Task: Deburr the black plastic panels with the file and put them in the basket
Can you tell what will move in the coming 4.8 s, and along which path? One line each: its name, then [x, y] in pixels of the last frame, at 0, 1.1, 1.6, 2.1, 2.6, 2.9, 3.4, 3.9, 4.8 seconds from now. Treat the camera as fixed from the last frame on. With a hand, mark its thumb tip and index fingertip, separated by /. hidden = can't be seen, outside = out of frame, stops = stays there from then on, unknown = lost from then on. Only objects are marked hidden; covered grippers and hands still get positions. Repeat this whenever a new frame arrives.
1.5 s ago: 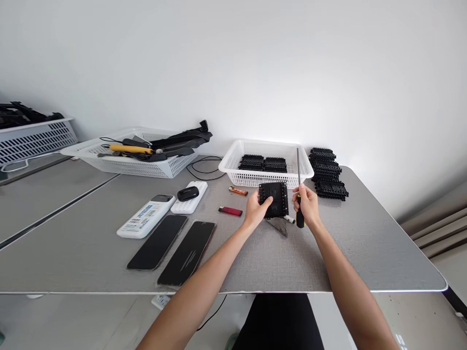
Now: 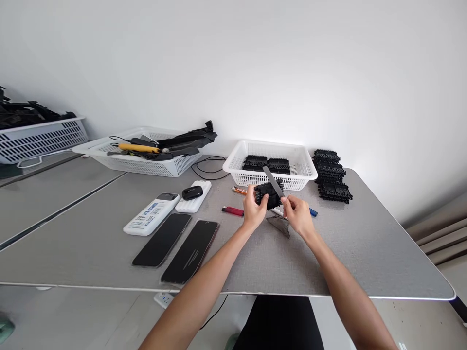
black plastic panel: [269, 194] [270, 196] [268, 196] [269, 197] [282, 203] [275, 199] stops
flat file with black and yellow handle: [280, 193] [279, 204] [286, 195] [297, 191] [301, 193] [298, 195] [299, 197] [310, 190] [298, 200]
left hand: [269, 195]/[262, 192] [269, 197]/[263, 192] [267, 196]/[260, 192] [266, 196]/[261, 186] [276, 205]/[284, 198] [271, 198]/[270, 190] [267, 192]/[255, 194] [270, 194]/[265, 188] [268, 194]/[262, 188]
right hand: [281, 199]/[286, 215] [277, 202]/[282, 219] [287, 197]/[293, 212] [296, 192]/[297, 206] [291, 192]/[298, 202] [286, 196]/[294, 199] [287, 197]/[291, 198] [311, 187]/[307, 195] [290, 195]/[302, 207]

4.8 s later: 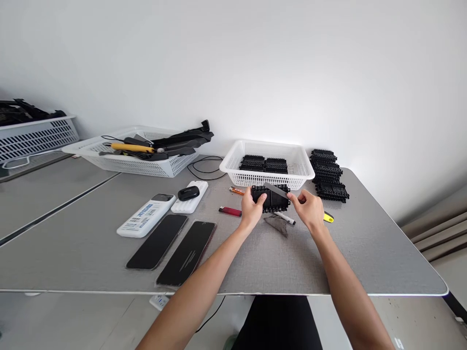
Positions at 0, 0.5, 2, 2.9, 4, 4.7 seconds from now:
left hand: [266, 194]/[260, 188] [265, 194]/[258, 188] [263, 194]/[258, 188] [270, 199]/[265, 194] [258, 189]/[257, 190] [269, 197]/[264, 191]
right hand: [288, 195]/[299, 207] [290, 193]/[303, 206] [290, 194]/[302, 206] [281, 196]/[293, 198] [286, 195]/[286, 197] [292, 190]/[289, 204]

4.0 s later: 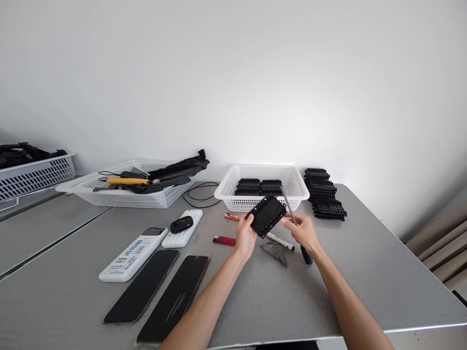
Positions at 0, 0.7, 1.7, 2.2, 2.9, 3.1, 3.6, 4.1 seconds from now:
black plastic panel: [266, 216] [269, 227] [267, 228] [266, 227] [266, 227] [264, 224] [267, 224] [274, 219]
flat file with black and yellow handle: [295, 223] [291, 219] [285, 224] [282, 227] [281, 228] [291, 217] [292, 230] [305, 222]
left hand: [255, 214]/[254, 215] [266, 222]/[261, 215] [264, 222]/[258, 215] [263, 222]/[256, 215] [264, 222]/[257, 216] [262, 219]/[255, 214] [263, 221]/[258, 215] [256, 212]/[260, 215]
right hand: [283, 218]/[284, 220] [288, 213]/[287, 228] [282, 222]/[291, 237] [281, 223]/[291, 238] [280, 223]/[289, 238] [288, 216]/[291, 230] [279, 225]/[276, 223] [289, 217]/[292, 214]

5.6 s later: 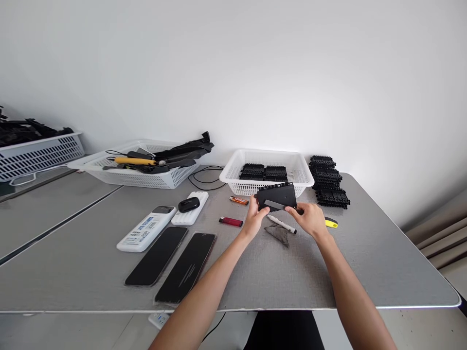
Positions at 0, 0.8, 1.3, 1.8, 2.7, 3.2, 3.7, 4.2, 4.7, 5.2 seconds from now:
black plastic panel: [276, 197] [273, 197] [276, 199] [277, 200] [266, 201] [265, 200] [278, 202] [280, 198] [267, 208] [265, 207]
flat file with black and yellow handle: [300, 213] [302, 214] [300, 213] [302, 213] [307, 210] [310, 208] [304, 204] [296, 209] [292, 213] [295, 213]
left hand: [269, 205]/[265, 193] [268, 202]/[263, 194] [269, 203]/[265, 196] [271, 204]/[266, 195] [261, 199]/[254, 195] [262, 199]/[254, 194] [272, 204]/[267, 200] [284, 218]/[285, 213] [273, 210]/[257, 198] [264, 210]/[252, 203]
right hand: [286, 207]/[302, 218] [286, 207]/[300, 219] [286, 207]/[300, 218] [287, 207]/[300, 218] [294, 205]/[310, 216] [297, 202]/[311, 214] [293, 202]/[298, 200] [284, 208]/[280, 201] [283, 213]/[278, 215] [283, 210]/[290, 218]

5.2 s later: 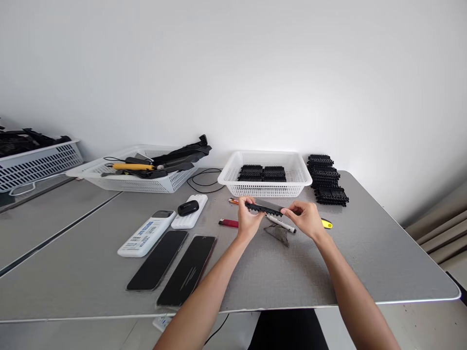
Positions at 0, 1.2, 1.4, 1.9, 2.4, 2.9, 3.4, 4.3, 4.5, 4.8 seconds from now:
black plastic panel: [263, 208] [260, 208] [262, 208] [266, 210] [273, 218] [276, 219] [272, 207] [267, 204] [269, 205] [271, 207]
flat file with black and yellow handle: [293, 213] [298, 212] [298, 212] [294, 211] [292, 210] [289, 213] [296, 212] [304, 209] [303, 212] [303, 213]
left hand: [263, 211]/[251, 204] [260, 209]/[247, 204] [261, 209]/[247, 204] [264, 212]/[251, 206] [272, 215]/[262, 212] [271, 217]/[266, 215] [271, 215]/[264, 210] [266, 206]/[260, 203] [266, 207]/[262, 205] [270, 210]/[265, 208]
right hand: [282, 210]/[289, 218] [285, 209]/[293, 218] [285, 208]/[293, 218] [284, 209]/[291, 216] [277, 215]/[284, 214] [277, 216]/[285, 216] [285, 211]/[285, 199] [295, 200]/[307, 216] [288, 207]/[304, 220] [287, 207]/[302, 220]

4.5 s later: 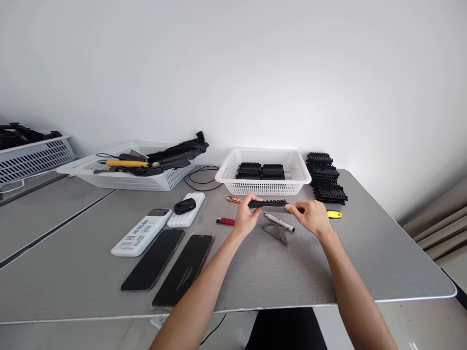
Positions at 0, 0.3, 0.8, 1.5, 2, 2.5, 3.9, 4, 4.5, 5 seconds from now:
black plastic panel: [267, 203] [269, 206] [269, 206] [266, 205] [266, 205] [264, 201] [267, 204] [265, 204] [251, 202] [258, 207]
flat file with black and yellow handle: [301, 211] [302, 212] [304, 211] [311, 210] [313, 211] [310, 197] [307, 230] stops
gray piece of sandpaper: [277, 231] [277, 231] [277, 231] [277, 231] [277, 231] [277, 231] [277, 231] [277, 231] [274, 229] [287, 210]
left hand: [264, 206]/[260, 204] [269, 209]/[263, 206] [269, 209]/[263, 207] [266, 207]/[260, 205] [266, 207]/[260, 205] [261, 204]/[257, 203] [255, 199]/[258, 190] [250, 194]/[264, 193] [235, 190]/[250, 183] [247, 192]/[263, 187]
right hand: [287, 206]/[302, 219] [286, 206]/[301, 219] [287, 205]/[302, 219] [296, 205]/[313, 217] [296, 204]/[315, 217] [303, 196]/[311, 209] [280, 210]/[281, 208] [276, 212]/[279, 211] [271, 234]/[269, 225] [288, 205]/[288, 203]

